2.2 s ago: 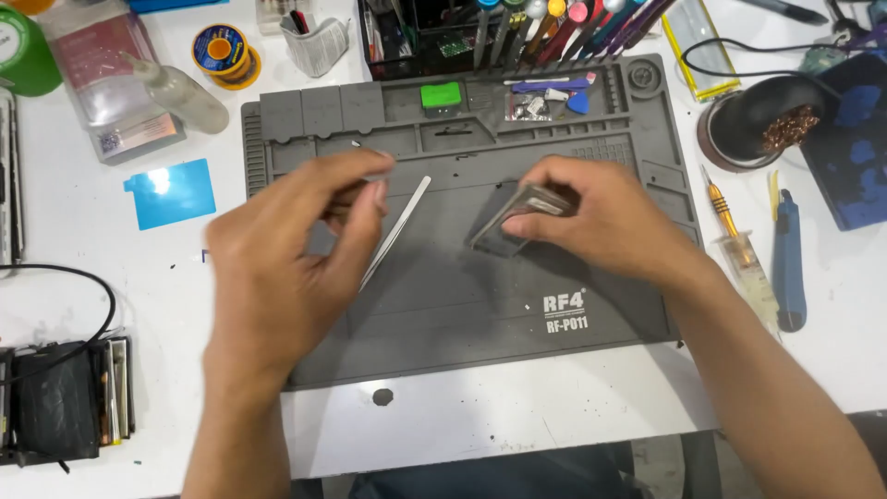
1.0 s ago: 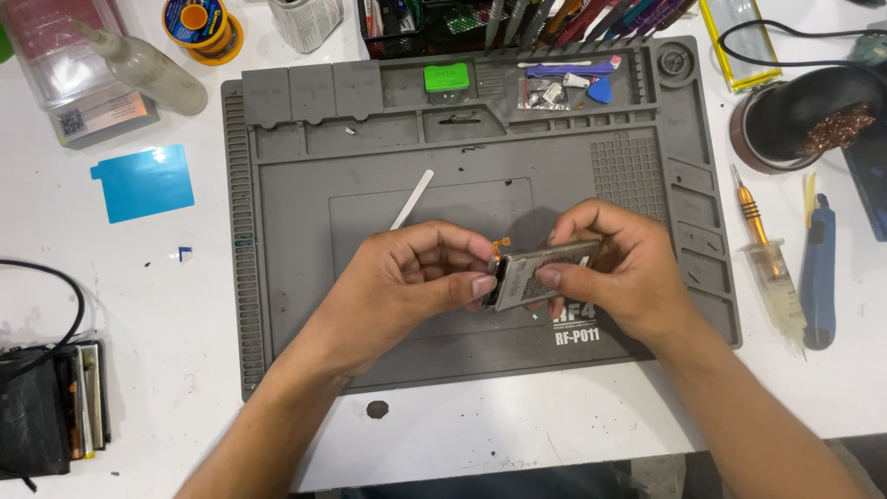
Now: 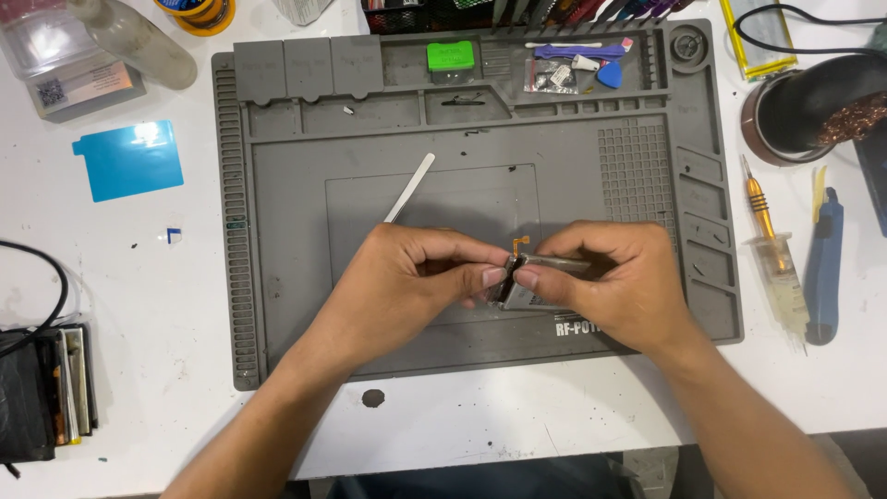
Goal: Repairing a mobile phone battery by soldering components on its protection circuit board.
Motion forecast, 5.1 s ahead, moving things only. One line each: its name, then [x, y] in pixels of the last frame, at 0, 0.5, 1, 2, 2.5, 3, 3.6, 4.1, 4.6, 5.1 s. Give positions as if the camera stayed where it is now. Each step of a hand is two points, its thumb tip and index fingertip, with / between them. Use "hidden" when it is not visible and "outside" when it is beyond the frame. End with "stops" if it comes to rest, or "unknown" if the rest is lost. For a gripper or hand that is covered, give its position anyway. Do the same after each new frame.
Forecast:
left hand: [501, 272]/[517, 261] [496, 272]/[508, 261] [497, 273]/[510, 260] [504, 273]/[496, 259] [494, 266]/[501, 266] [494, 269]/[491, 274] [496, 254]/[488, 276] [513, 276]/[513, 262] [504, 268]/[509, 284] [512, 273]/[513, 279]
right hand: [520, 277]/[532, 272] [520, 276]/[529, 261] [520, 279]/[526, 263] [532, 257]/[535, 240] [520, 262]/[524, 239] [523, 257]/[517, 250] [516, 267]/[513, 255] [523, 262]/[519, 252] [525, 268]/[524, 256] [523, 265]/[523, 261]

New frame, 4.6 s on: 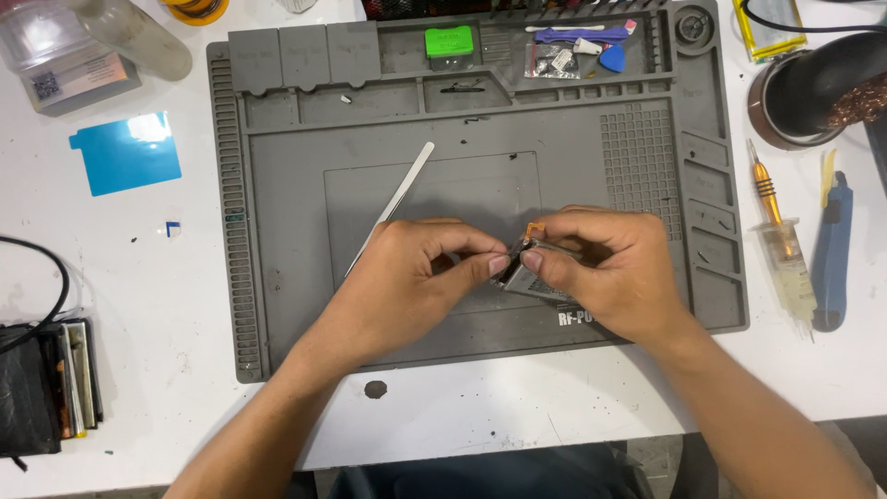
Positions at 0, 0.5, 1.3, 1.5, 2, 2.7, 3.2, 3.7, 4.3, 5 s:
silver phone battery with orange flex cable: [543, 272] [547, 270] [546, 274] [544, 275] [545, 275] [549, 261] [551, 255] [560, 259] [588, 267] [588, 282]
left hand: [504, 257]/[509, 274] [512, 263]/[513, 268] [507, 266]/[512, 263] [507, 263]/[510, 268] [510, 273]/[511, 263] [526, 289]/[512, 243] [505, 243]/[502, 227] [526, 267]/[531, 232] [551, 280]/[551, 243] [545, 291]/[550, 256]
right hand: [525, 258]/[525, 245] [524, 255]/[524, 250] [534, 256]/[520, 243] [536, 257]/[515, 250] [521, 262]/[517, 252] [532, 238]/[522, 220] [531, 232]/[530, 220] outside outside outside

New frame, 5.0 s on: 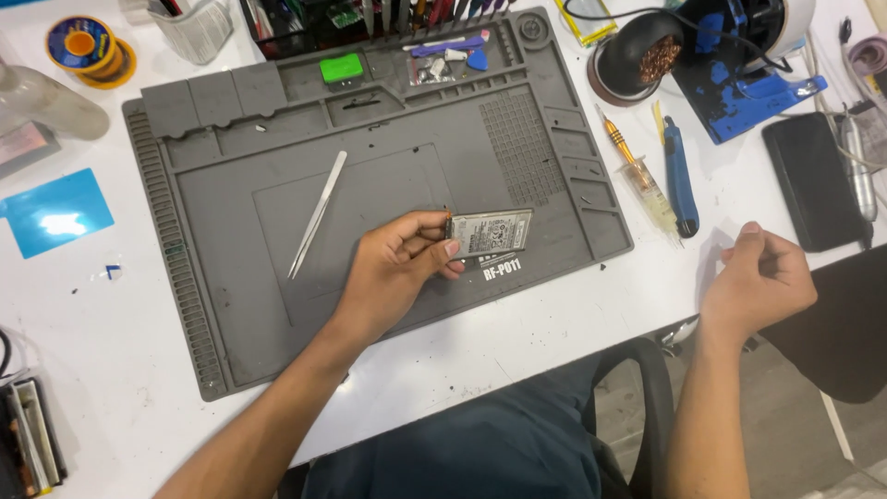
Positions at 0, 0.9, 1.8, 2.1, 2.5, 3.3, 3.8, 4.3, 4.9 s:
silver phone battery with orange flex cable: [491, 233] [512, 249] [514, 287] [507, 290] [509, 289] [691, 380] hidden hidden hidden
left hand: [457, 247]/[458, 221] [472, 252]/[474, 230] [487, 248]/[508, 253] [485, 257]/[491, 256] [489, 268]/[492, 261] [498, 276]/[504, 275] [500, 274]/[501, 280] outside outside
right hand: [756, 228]/[744, 234] [749, 226]/[751, 219] [503, 283]/[506, 269] [501, 283]/[505, 269] [499, 285]/[506, 270] [694, 371]/[687, 366] [792, 367]/[757, 339] [417, 309]/[416, 303] [411, 304]/[411, 300]

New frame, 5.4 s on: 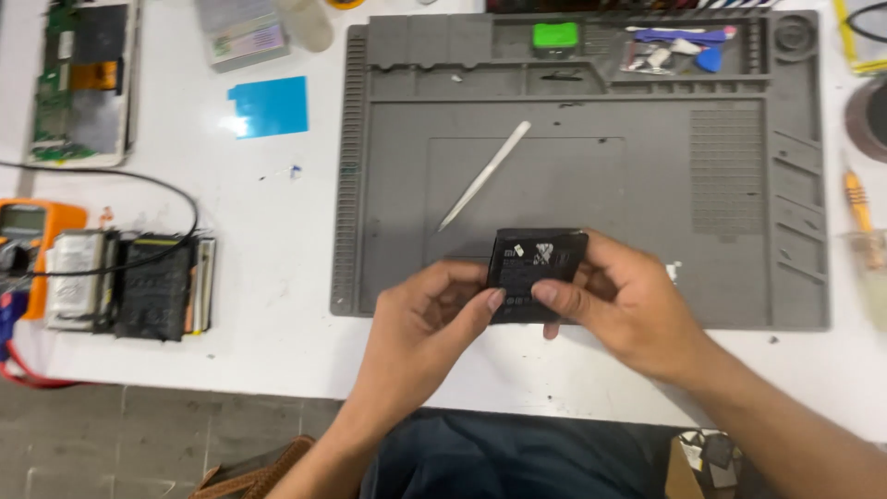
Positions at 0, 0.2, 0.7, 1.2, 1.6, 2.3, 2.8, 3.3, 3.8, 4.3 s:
black phone battery: [535, 274] [577, 226] [608, 201] [610, 203] [602, 213] [632, 222] [636, 225] [643, 178] [645, 176] [595, 188]
left hand: [497, 297]/[502, 284] [560, 225]/[565, 162] [582, 177]/[582, 169] [563, 165]/[559, 179] [562, 174]/[563, 186] [572, 192]/[576, 211] [578, 198]/[579, 205] [582, 206]/[570, 206] [579, 221]/[575, 223] [558, 224]/[565, 201]
right hand: [541, 293]/[529, 257] [583, 243]/[570, 225] [602, 222]/[587, 198] [608, 223]/[595, 204] [607, 221]/[593, 202] [635, 224]/[628, 196] [630, 227]/[632, 191] [667, 184]/[664, 137] [663, 171]/[666, 136] [605, 181]/[605, 136]

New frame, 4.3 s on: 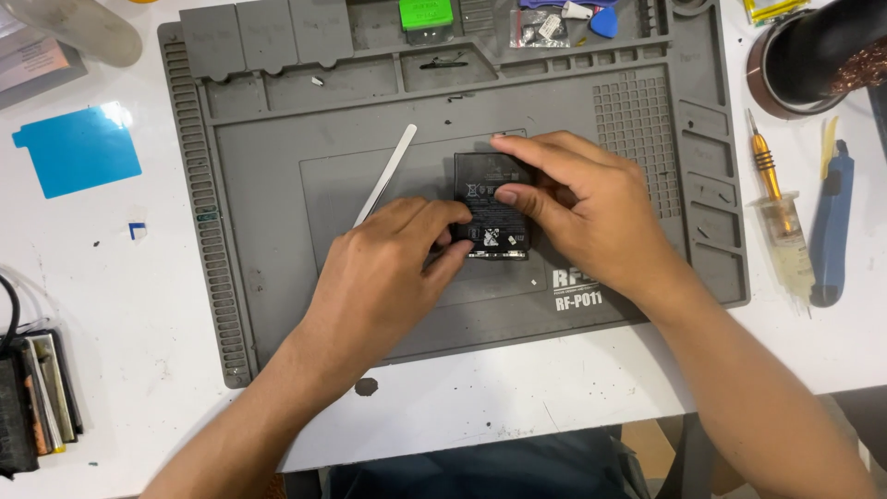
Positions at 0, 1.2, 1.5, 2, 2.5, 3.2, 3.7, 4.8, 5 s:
black phone battery: [493, 204] [494, 187] [499, 192] [518, 230] [525, 228] [491, 182] [493, 179] [477, 177] [482, 178]
left hand: [461, 247]/[463, 222] [474, 235]/[467, 234] [477, 226]/[479, 243] [480, 300]/[444, 342] [476, 309]/[452, 341] [455, 221]/[440, 269] [455, 239]/[443, 279] [454, 220]/[443, 261] [424, 222]/[436, 242]
right hand: [502, 196]/[495, 142] [515, 245]/[527, 221] [517, 232]/[532, 238] [555, 296]/[565, 310] [555, 298]/[565, 318] [523, 227]/[548, 234] [528, 236]/[559, 267] [513, 228]/[529, 231] [563, 223]/[563, 233]

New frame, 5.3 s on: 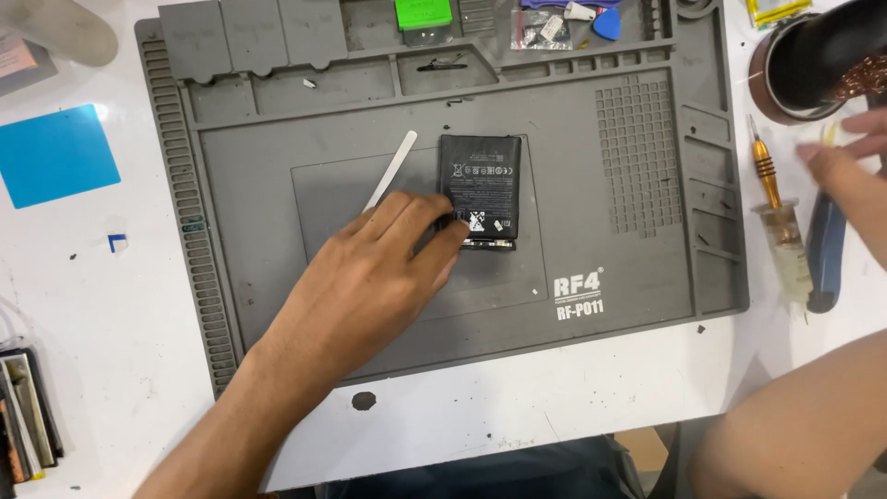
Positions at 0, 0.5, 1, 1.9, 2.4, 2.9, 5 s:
flux syringe with orange screwdriver as plunger: [778, 216] [854, 215] hidden hidden [366, 195] [388, 190] outside
metal tweezers: [377, 195] [377, 195] [366, 201] [371, 196] [369, 197] [364, 197] [313, 225]
left hand: [438, 246]/[451, 232] [410, 249]/[402, 274] [371, 220]/[346, 217] [376, 226]/[348, 222] [378, 225]/[347, 223] [381, 226]/[348, 222] outside
right hand: [788, 151]/[827, 141] [881, 157]/[882, 131] [653, 27]/[591, 52] [619, 70]/[568, 92] [609, 69]/[559, 91] [598, 83]/[546, 101] unknown

